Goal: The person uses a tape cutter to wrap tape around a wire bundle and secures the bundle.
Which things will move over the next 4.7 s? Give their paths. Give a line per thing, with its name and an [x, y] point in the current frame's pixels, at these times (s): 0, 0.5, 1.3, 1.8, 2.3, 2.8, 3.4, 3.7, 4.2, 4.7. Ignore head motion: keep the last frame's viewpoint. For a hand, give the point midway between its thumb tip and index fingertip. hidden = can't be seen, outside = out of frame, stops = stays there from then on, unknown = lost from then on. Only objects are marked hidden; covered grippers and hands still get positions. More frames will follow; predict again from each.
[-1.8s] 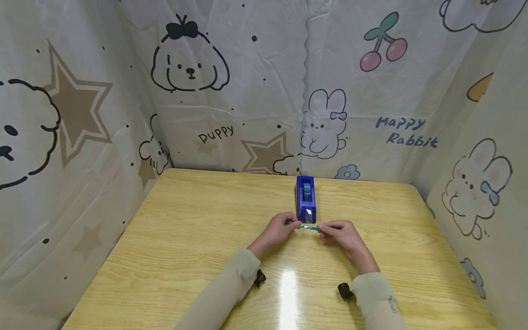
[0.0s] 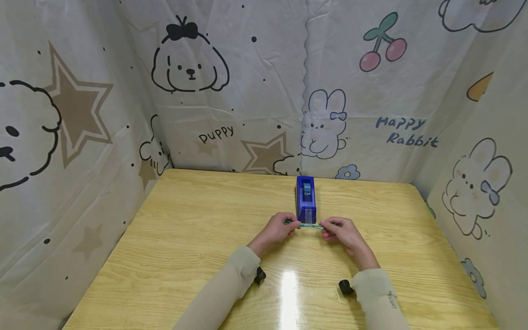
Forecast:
left hand: [298, 224] [298, 223] [298, 220] [298, 219] [297, 217] [296, 217] [296, 217] [296, 215] [297, 216] [301, 209]

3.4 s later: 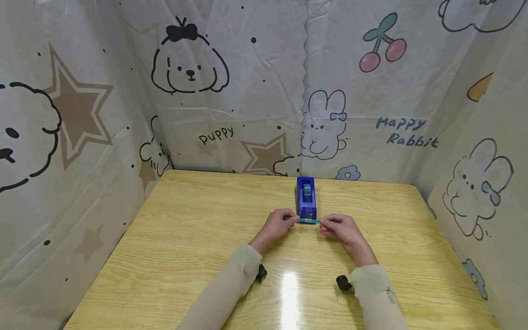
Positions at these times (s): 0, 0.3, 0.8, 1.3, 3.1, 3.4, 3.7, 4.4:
left hand: [296, 217] [296, 215] [297, 217] [301, 210] stops
right hand: [317, 218] [318, 218] [318, 216] [317, 215] [312, 209] [310, 211] stops

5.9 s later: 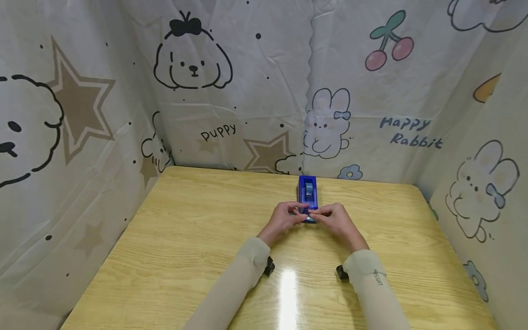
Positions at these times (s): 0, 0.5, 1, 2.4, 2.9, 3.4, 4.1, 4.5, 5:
left hand: [307, 209] [306, 208] [306, 210] [296, 219] stops

